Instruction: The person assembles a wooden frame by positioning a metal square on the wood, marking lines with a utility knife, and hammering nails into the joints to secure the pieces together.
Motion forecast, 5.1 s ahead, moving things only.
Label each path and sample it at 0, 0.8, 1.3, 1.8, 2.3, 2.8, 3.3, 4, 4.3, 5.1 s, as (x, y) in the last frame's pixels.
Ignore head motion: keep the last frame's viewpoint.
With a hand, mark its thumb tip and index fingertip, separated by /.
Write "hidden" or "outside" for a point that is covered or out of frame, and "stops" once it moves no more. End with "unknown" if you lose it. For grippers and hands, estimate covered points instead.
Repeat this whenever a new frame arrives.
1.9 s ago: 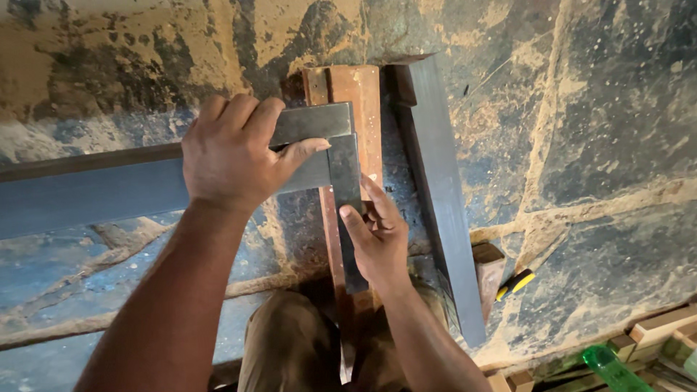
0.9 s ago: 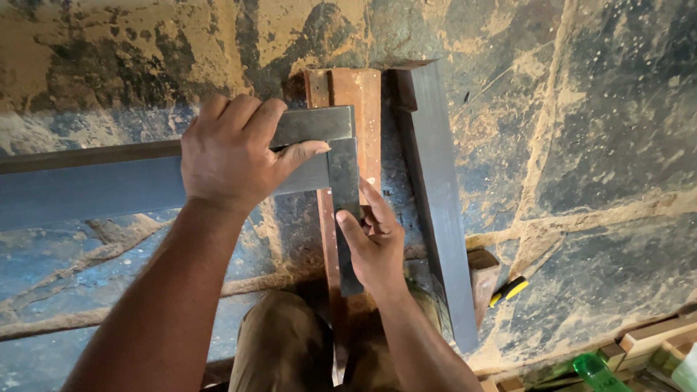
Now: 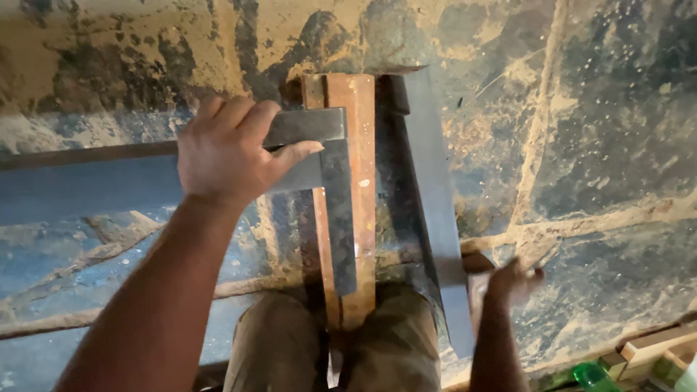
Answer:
wide chisel with yellow and black handle: hidden (516, 304) (536, 174) (395, 205) (403, 220) (400, 216) (379, 204) (363, 195) (366, 198) (385, 260)
right hand: (510, 259)/(523, 260) (513, 293)/(510, 293) (512, 205)/(503, 195) (406, 189)/(388, 200) (440, 186)/(392, 194) (392, 195)/(400, 183) (374, 191)/(378, 166) (354, 179)/(356, 157) (355, 174)/(360, 172) (369, 225)/(376, 214)

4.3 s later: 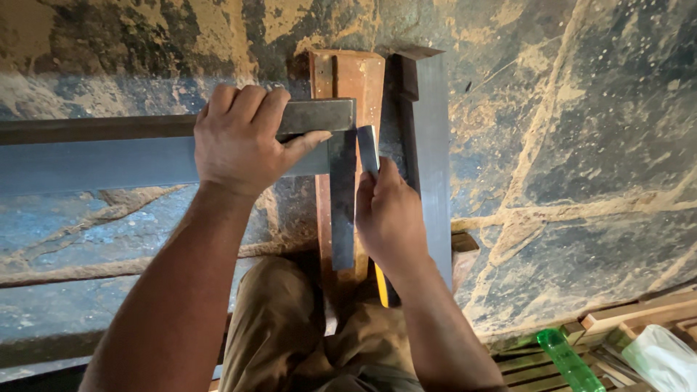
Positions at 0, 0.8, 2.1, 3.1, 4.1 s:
metal try square: (342, 160) (340, 160) (342, 159) (328, 157) (494, 266)
wide chisel with yellow and black handle: (375, 201) (385, 255) (376, 232) (471, 151) (465, 169)
long dark grey wooden beam: (169, 154) (169, 154) (169, 154) (169, 154) (109, 199)
left hand: (325, 141)/(278, 102) (323, 140)/(277, 104) (324, 139)/(276, 104) (286, 97)/(257, 99) (207, 225)/(204, 147)
right hand: (365, 174)/(370, 171) (373, 221)/(381, 210) (368, 209)/(373, 196) (453, 139)/(482, 142) (448, 319)/(457, 319)

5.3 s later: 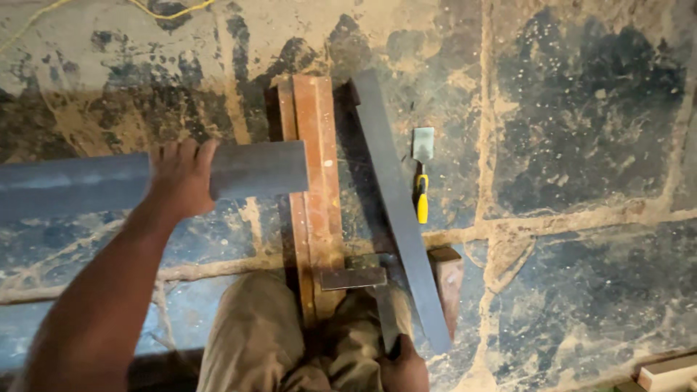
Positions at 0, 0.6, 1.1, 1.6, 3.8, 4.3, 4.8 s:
metal try square: (384, 298) (364, 238) (307, 147) (308, 155) hidden hidden (322, 142)
wide chisel with yellow and black handle: (423, 173) (423, 173) (423, 173) (423, 173) (395, 244) (394, 243) (389, 244)
long dark grey wooden beam: (147, 179) (163, 174) (190, 159) stops
left hand: (207, 197)/(212, 140) (269, 172)/(254, 132) (266, 111)/(263, 112) (274, 116)/(268, 115) unknown
right hand: (379, 356)/(399, 342) (358, 291)/(370, 276) (298, 208)/(311, 205) (415, 180)/(434, 175) (385, 233)/(386, 235) (384, 233)/(385, 235) (384, 231)/(379, 233)

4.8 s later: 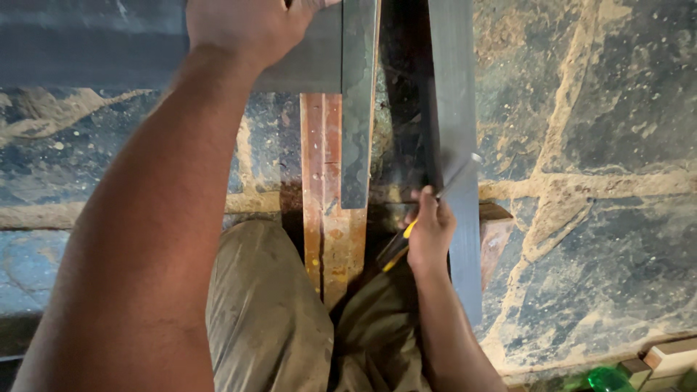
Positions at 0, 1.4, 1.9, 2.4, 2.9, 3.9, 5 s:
wide chisel with yellow and black handle: (431, 209) (434, 186) (428, 182) (416, 157) (389, 99) (392, 135) (382, 93)
left hand: (320, 3)/outside (327, 19)/outside stops
right hand: (424, 191)/(415, 193) (435, 170)/(436, 157) (428, 165)/(426, 154) (415, 140)/(432, 110) (389, 92)/(417, 19) (385, 103)/(401, 37) (376, 75)/(400, 9)

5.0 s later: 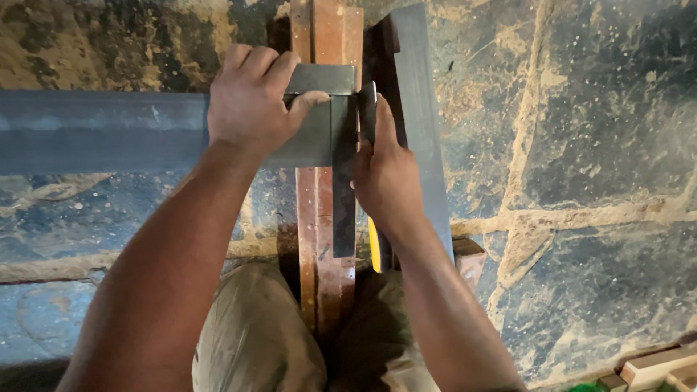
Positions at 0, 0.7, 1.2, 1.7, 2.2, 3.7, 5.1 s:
metal try square: (343, 127) (337, 127) (336, 122) (395, 187) (384, 309) (347, 176) (345, 182)
wide chisel with yellow and black handle: (374, 169) (489, 203) (476, 177) (501, 226) (501, 226) (501, 226) (474, 197)
long dark grey wooden beam: (169, 132) (169, 132) (169, 132) (169, 132) (156, 151) (168, 159) (168, 159)
left hand: (324, 98)/(291, 56) (296, 63)/(278, 65) (288, 56)/(272, 62) (341, 147)/(316, 135) (228, 186)/(207, 122) (324, 155)/(294, 121) (325, 159)/(297, 113)
right hand: (366, 142)/(384, 93) (488, 173)/(489, 173) (477, 155)/(486, 164) (387, 265)/(421, 234) (401, 380)/(418, 346) (336, 287)/(361, 256) (465, 203)/(482, 195)

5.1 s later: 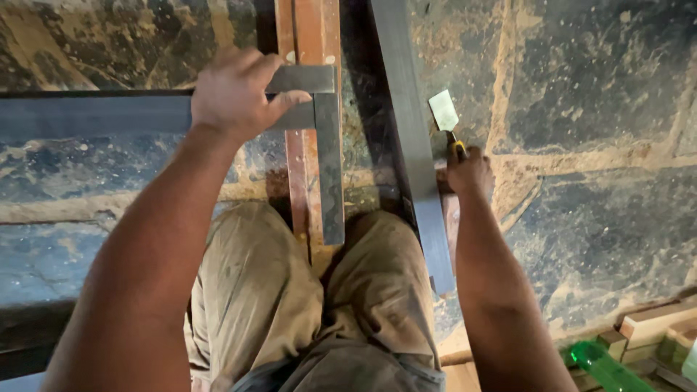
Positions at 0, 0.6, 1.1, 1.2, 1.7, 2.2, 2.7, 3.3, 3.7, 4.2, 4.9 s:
metal try square: (327, 124) (328, 121) (331, 124) (329, 123) (329, 123) (331, 124) (328, 123) (328, 123) (327, 125) (327, 125) (401, 246)
wide chisel with yellow and black handle: (454, 140) (470, 147) (379, 166) (372, 159) (345, 156) (352, 166) (373, 211) (349, 162) (341, 161) (364, 212) (463, 326)
left hand: (306, 101)/(277, 56) (306, 97)/(275, 59) (307, 99)/(276, 59) (307, 99)/(277, 58) (309, 101)/(277, 55) (310, 101)/(277, 55) (307, 100)/(276, 55) (308, 101)/(277, 56) (309, 101)/(277, 58) (306, 102)/(274, 60) (379, 248)/(349, 224)
right hand: (453, 156)/(469, 148) (453, 157)/(460, 139) (368, 145)/(384, 126) (368, 138)/(370, 134) (346, 134)/(347, 142) (352, 140)/(362, 140) (362, 186)/(371, 182) (346, 134)/(347, 135) (341, 135)/(343, 137) (355, 183)/(356, 183) (421, 300)/(438, 291)

